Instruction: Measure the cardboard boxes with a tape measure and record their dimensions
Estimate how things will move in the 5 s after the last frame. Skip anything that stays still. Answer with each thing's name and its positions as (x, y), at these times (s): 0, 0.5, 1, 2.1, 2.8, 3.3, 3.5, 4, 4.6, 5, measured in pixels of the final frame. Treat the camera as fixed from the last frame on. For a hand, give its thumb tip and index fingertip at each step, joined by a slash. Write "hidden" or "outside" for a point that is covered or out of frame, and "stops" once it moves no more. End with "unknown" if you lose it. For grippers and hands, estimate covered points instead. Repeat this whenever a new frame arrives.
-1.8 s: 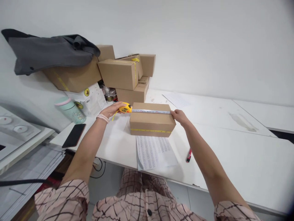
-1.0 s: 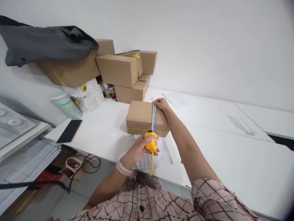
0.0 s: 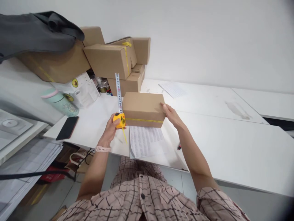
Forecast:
cardboard box with yellow tape: (143, 109) (146, 103) (145, 99) (144, 100) (158, 112) (158, 112) (158, 112) (152, 110) stops
yellow tape measure: (119, 120) (131, 115) (145, 132) (138, 140) (115, 134) (130, 125) (125, 128) (126, 130) (131, 150) (129, 141)
left hand: (121, 118)/(120, 114) (135, 116)/(131, 107) (150, 133)/(147, 126) (142, 146)/(137, 133) (116, 135)/(112, 127) (132, 125)/(130, 120) (127, 127)/(125, 123) (128, 130)/(125, 126) (133, 156)/(136, 142) (130, 147)/(136, 136)
right hand: (164, 105)/(160, 103) (159, 87)/(158, 93) (153, 78)/(155, 89) (151, 82)/(156, 88) (175, 120)/(173, 119) (162, 142)/(162, 139) (174, 133)/(178, 129) (168, 127)/(170, 120) (170, 139)/(168, 137) (168, 140)/(166, 137)

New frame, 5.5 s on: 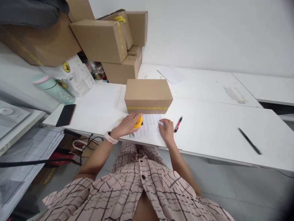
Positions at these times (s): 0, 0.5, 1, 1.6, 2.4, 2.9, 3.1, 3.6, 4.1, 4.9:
yellow tape measure: (138, 122) (130, 117) stops
black pen: (250, 141) (250, 141) (217, 126) (183, 115) (156, 119) (163, 119) (163, 116) (160, 118) stops
red and black utility knife: (178, 124) (178, 124) (178, 124) (186, 116) (188, 119) stops
left hand: (137, 127)/(143, 116) (153, 143)/(152, 129) (154, 145)/(152, 130) (154, 145)/(152, 129) (155, 146)/(152, 132) stops
right hand: (161, 125)/(159, 121) (160, 124)/(159, 122) (213, 126)/(219, 127) (181, 118)/(185, 116) (162, 116)/(151, 118) (157, 120)/(158, 122) (155, 120)/(157, 124) stops

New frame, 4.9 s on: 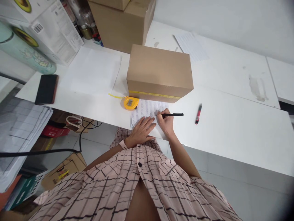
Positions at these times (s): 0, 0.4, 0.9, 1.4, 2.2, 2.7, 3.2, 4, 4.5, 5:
yellow tape measure: (131, 103) (131, 103) (131, 103) (131, 103) (131, 103) (131, 103) (131, 103) (131, 103) (136, 108) (147, 97)
black pen: (170, 115) (172, 115) (171, 114) (171, 115) (171, 114) (171, 114) (171, 114) (162, 120) (178, 141) (178, 141)
left hand: (155, 138)/(154, 124) (156, 138)/(155, 124) (155, 138)/(155, 124) (156, 138)/(155, 124) (155, 138)/(155, 124) (155, 138)/(155, 124) (155, 138)/(155, 124) (147, 123)/(147, 116) (137, 113)/(135, 102) (152, 103)/(148, 93)
right hand: (159, 112)/(161, 117) (159, 113)/(162, 117) (159, 113)/(162, 117) (160, 112)/(162, 116) (160, 112)/(162, 116) (160, 112)/(162, 116) (160, 113)/(162, 116) (167, 114)/(163, 110) (163, 109)/(157, 106) (162, 91)/(159, 97)

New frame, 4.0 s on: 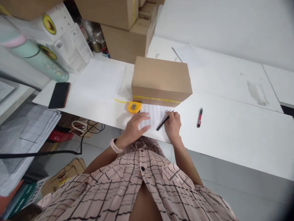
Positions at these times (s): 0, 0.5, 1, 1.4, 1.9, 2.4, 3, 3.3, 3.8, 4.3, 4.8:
cardboard box with yellow tape: (161, 81) (161, 81) (161, 81) (161, 81) (161, 81) (161, 81) (161, 81) (161, 81) (161, 81) (160, 79) (158, 67)
yellow tape measure: (134, 107) (140, 110) (149, 99) (142, 66) (116, 64) (118, 65) (160, 119) (161, 122) (129, 107) (122, 75) (150, 117)
black pen: (164, 121) (179, 132) stops
left hand: (150, 125)/(150, 118) (141, 115)/(139, 106) (155, 105)/(151, 96) (149, 67)/(142, 67) (121, 57)/(119, 62) (124, 57)/(121, 61) (173, 120)/(169, 115) (174, 118)/(168, 116) (135, 107)/(130, 97) (128, 71)/(124, 67) (158, 120)/(153, 109)
right hand: (169, 117)/(165, 113) (165, 111)/(159, 109) (164, 94)/(161, 100) (188, 60)/(185, 75) (188, 73)/(188, 79) (185, 73)/(185, 80) (165, 52)/(165, 58) (162, 58)/(164, 61) (207, 60)/(198, 60) (189, 61)/(186, 67) (190, 33)/(178, 51)

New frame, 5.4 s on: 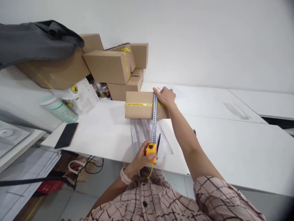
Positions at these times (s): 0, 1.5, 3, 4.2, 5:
cardboard box with yellow tape: (147, 105) (149, 118) (147, 111) stops
yellow tape measure: (152, 152) (146, 166) (144, 140) stops
black pen: (158, 144) (158, 144) (167, 147) (173, 145) (171, 144)
left hand: (156, 154)/(153, 144) (151, 177)/(148, 155) (144, 146)/(147, 140) (163, 165)/(165, 159) (164, 166)/(164, 160)
right hand: (154, 87)/(160, 93) (174, 120)/(164, 123) (171, 147)/(166, 144) (162, 143)/(163, 144) (159, 143)/(164, 148)

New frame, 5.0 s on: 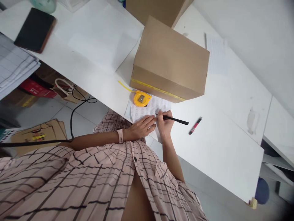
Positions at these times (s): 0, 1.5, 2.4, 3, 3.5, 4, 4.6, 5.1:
black pen: (174, 119) (173, 119) (175, 119) (175, 119) (175, 119) (177, 121) (174, 126) (167, 124)
left hand: (151, 131)/(155, 127) (151, 132)/(154, 126) (151, 130)/(154, 125) (151, 131)/(154, 126) (151, 131)/(154, 126) (149, 133)/(153, 126) (142, 129)/(146, 122) (143, 129)/(148, 124)
right hand: (160, 111)/(161, 118) (160, 111)/(162, 118) (162, 111)/(163, 118) (163, 112)/(164, 118) (162, 111)/(164, 118) (171, 110)/(170, 114) (165, 116)/(165, 118) (156, 117)/(158, 123)

